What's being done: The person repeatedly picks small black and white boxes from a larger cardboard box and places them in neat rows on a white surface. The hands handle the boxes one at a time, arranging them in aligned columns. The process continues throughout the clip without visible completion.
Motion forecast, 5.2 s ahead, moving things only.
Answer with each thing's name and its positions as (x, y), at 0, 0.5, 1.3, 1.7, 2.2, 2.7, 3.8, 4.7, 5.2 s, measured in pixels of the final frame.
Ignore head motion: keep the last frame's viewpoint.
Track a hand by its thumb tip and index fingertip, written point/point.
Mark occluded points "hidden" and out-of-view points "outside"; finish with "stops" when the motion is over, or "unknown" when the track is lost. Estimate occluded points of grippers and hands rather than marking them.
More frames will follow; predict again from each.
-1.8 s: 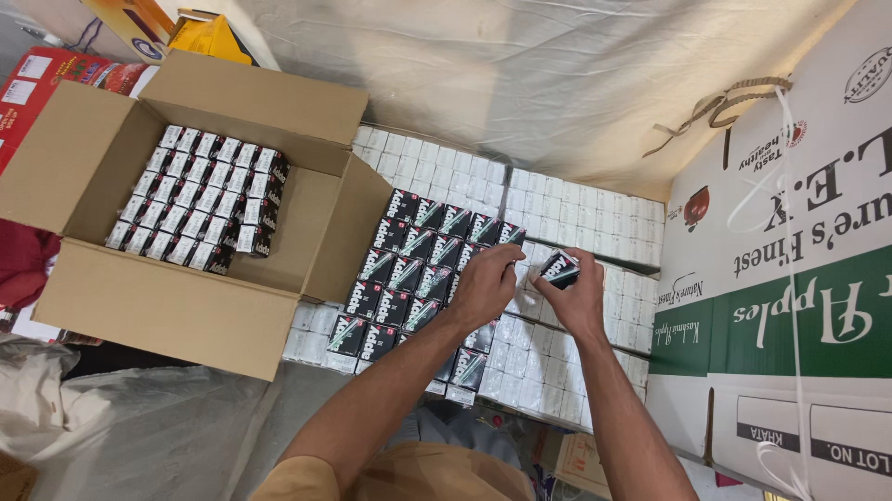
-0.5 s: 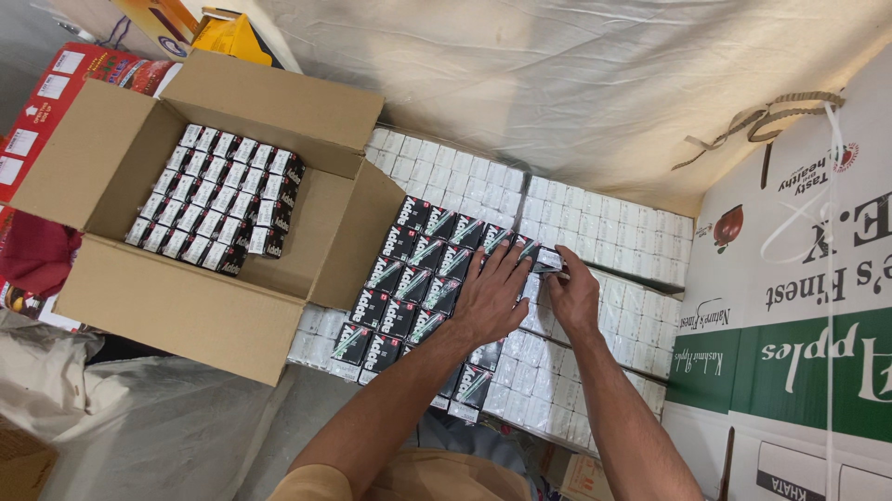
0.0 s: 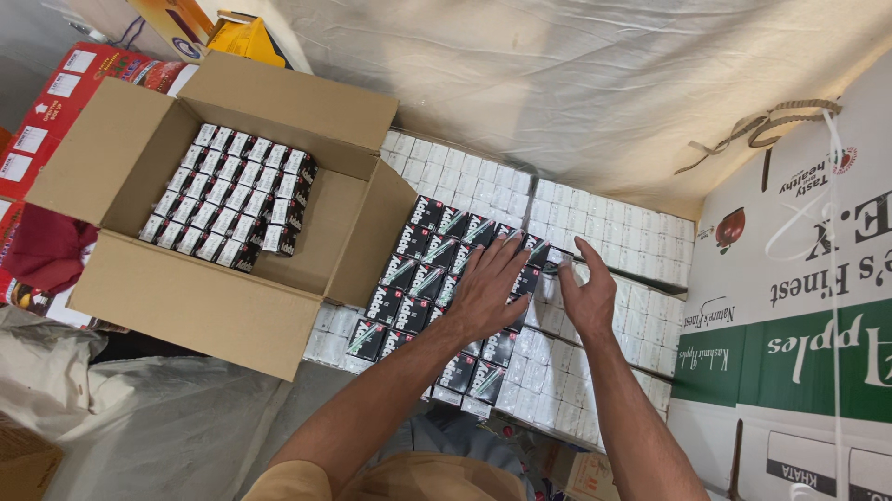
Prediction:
small black and white box: (276, 239) (276, 239) (268, 211) (253, 225) (269, 237) (352, 234) (571, 296) (556, 276) (554, 277)
left hand: (526, 298)/(530, 250) (383, 260)/(380, 226) (267, 242)/(262, 216) (243, 224)/(246, 207) (253, 219)/(265, 221) (316, 218)/(334, 214) (558, 310)/(569, 277) (523, 297)/(540, 280) (506, 298)/(527, 281)
right hand: (566, 265)/(578, 237) (397, 234)/(393, 207) (282, 262)/(278, 246) (257, 249)/(245, 209) (271, 252)/(267, 227) (351, 249)/(362, 217) (564, 317)/(588, 283) (551, 292)/(572, 274) (568, 296)/(588, 272)

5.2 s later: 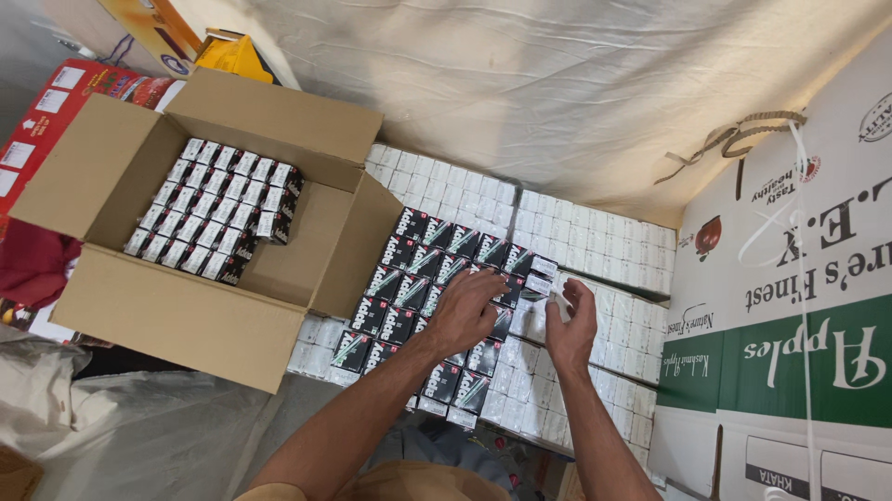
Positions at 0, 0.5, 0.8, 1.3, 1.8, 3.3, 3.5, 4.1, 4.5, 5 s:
small black and white box: (269, 225) (269, 225) (269, 225) (262, 224) (273, 226) (272, 228) (299, 236) (452, 307) (543, 323) (535, 311)
left hand: (488, 307)/(509, 289) (418, 282)/(430, 268) (335, 267)/(344, 253) (251, 242)/(247, 227) (265, 242)/(250, 238) (236, 230)/(241, 208) (287, 244)/(272, 207) (440, 277)/(463, 256) (523, 325)/(527, 320) (514, 347)/(523, 315)
right hand: (550, 304)/(569, 280) (483, 253)/(492, 224) (363, 242)/(361, 213) (256, 234)/(253, 209) (268, 245)/(274, 225) (254, 246)/(255, 208) (284, 248)/(284, 217) (462, 319)/(471, 292) (548, 343)/(564, 314) (541, 331)/(553, 306)

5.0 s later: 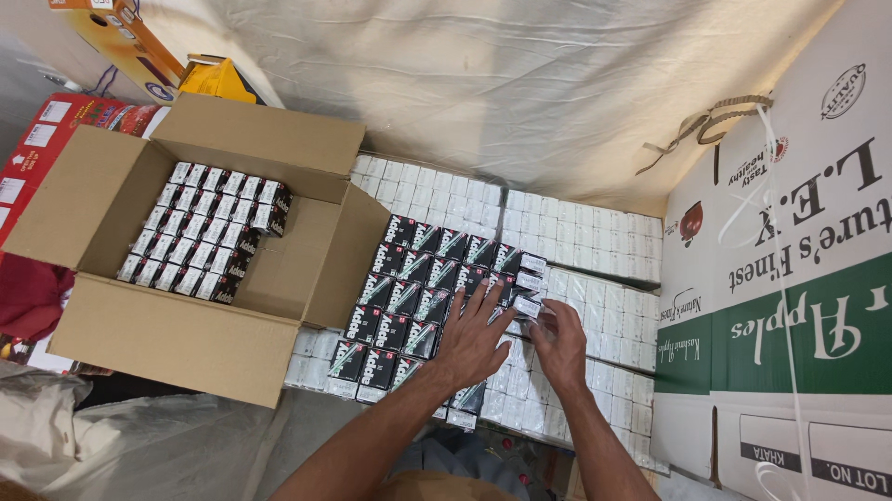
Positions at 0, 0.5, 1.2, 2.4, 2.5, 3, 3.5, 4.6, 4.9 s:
small black and white box: (265, 217) (265, 217) (265, 217) (265, 217) (265, 217) (265, 217) (274, 241) (330, 226) (416, 274)
left hand: (506, 344)/(513, 312) (506, 342)/(515, 311) (498, 337)/(507, 299) (206, 264)/(206, 235) (208, 252)/(209, 225) (234, 222)/(258, 229) (229, 220)/(248, 227) (310, 240)/(268, 196) (405, 275)/(395, 253)
right hand: (534, 327)/(544, 301) (526, 319)/(534, 313) (544, 323)/(541, 312) (262, 253)/(257, 229) (253, 247)/(251, 218) (248, 231)/(260, 192) (263, 256)/(271, 228) (321, 269)/(359, 211) (401, 310)/(429, 265)

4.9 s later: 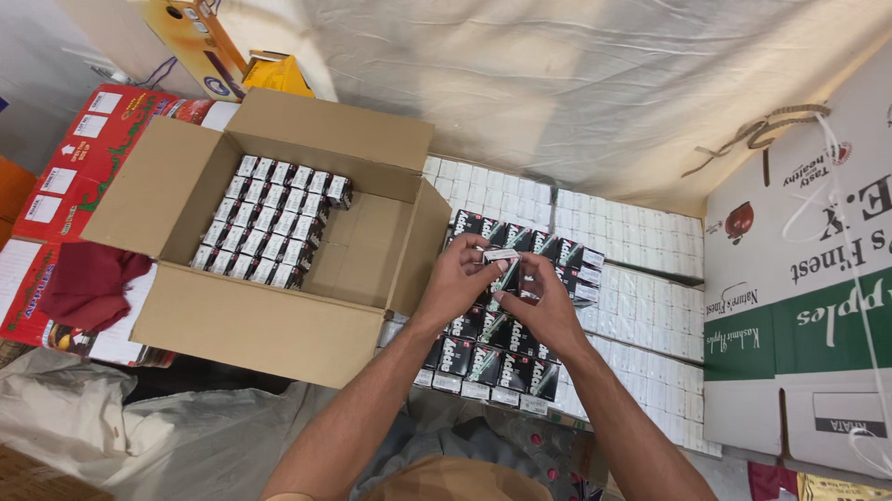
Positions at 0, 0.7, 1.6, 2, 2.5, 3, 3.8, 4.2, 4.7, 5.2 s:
small black and white box: (502, 266) (599, 322) (583, 310) stops
small black and white box: (339, 189) (339, 189) (339, 189) (339, 189) (339, 189) (339, 189) (336, 191) (341, 213) (346, 218) (371, 223)
left hand: (502, 265)/(486, 245) (591, 330)/(598, 307) (579, 341)/(584, 307) (582, 344)/(588, 309) (539, 296)/(554, 253) (395, 251)/(389, 221) (313, 193)/(323, 204) (313, 192)/(316, 202) (342, 224)/(335, 204) (351, 221)/(317, 196)
right hand: (497, 298)/(518, 257) (593, 339)/(609, 313) (579, 323)/(596, 310) (580, 328)/(596, 312) (583, 288)/(588, 271) (400, 249)/(402, 224) (335, 210)/(332, 176) (343, 228)/(341, 201) (342, 236)/(346, 190) (378, 248)/(389, 216)

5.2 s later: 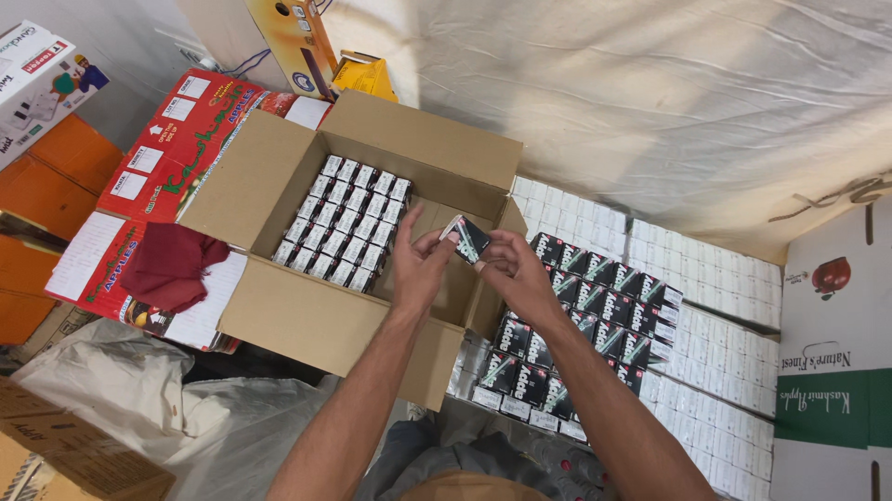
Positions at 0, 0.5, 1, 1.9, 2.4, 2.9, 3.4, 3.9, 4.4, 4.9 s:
small black and white box: (466, 238) (576, 301) (664, 360) (650, 368) stops
small black and white box: (361, 281) (361, 281) (361, 281) (361, 281) (361, 281) (361, 281) (361, 281) (371, 264) (371, 264) (378, 267)
left hand: (456, 237)/(420, 207) (579, 298)/(569, 274) (660, 365)/(661, 336) (658, 384)/(675, 353) (659, 384)/(676, 354) (655, 367)/(663, 339) (535, 314)/(539, 282) (385, 267)/(378, 257) (364, 271)/(358, 268) (358, 275)/(359, 271)
right hand: (479, 267)/(490, 234) (595, 320)/(595, 298) (673, 382)/(680, 355) (660, 390)/(665, 366) (658, 387)/(660, 368) (691, 366)/(691, 351) (556, 297)/(552, 278) (402, 279)/(391, 264) (377, 272)/(363, 263) (385, 281)/(376, 270)

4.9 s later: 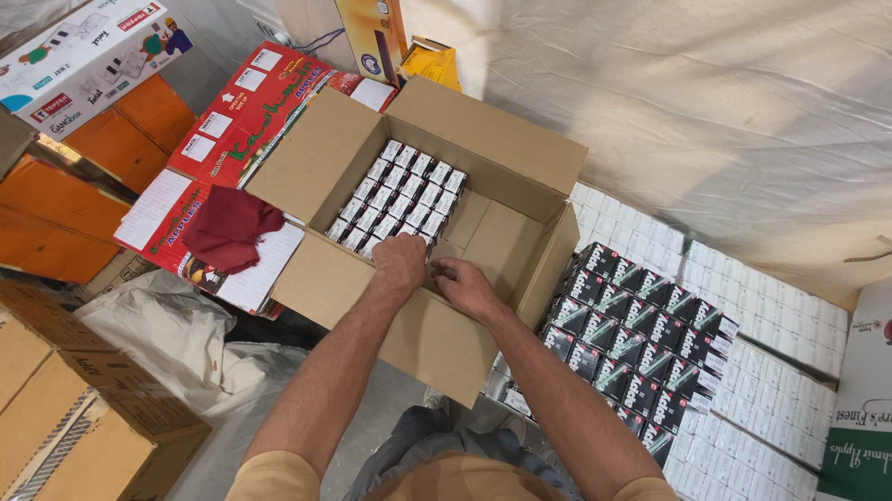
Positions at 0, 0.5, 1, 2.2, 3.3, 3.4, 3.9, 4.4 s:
small black and white box: (428, 262) (433, 266) (487, 256) (719, 436) (692, 423) stops
left hand: (410, 267)/(411, 263) (434, 271)/(413, 261) (488, 275)/(491, 244) (714, 438)/(731, 417) (702, 429)/(711, 410) (704, 421)/(714, 408) (638, 353)/(634, 331) (459, 288)/(448, 268)
right hand: (437, 277)/(428, 264) (444, 282)/(438, 260) (495, 282)/(504, 246) (734, 457)/(744, 427) (741, 436)/(742, 424) (760, 436)/(763, 422) (658, 356)/(667, 322) (484, 296)/(484, 262)

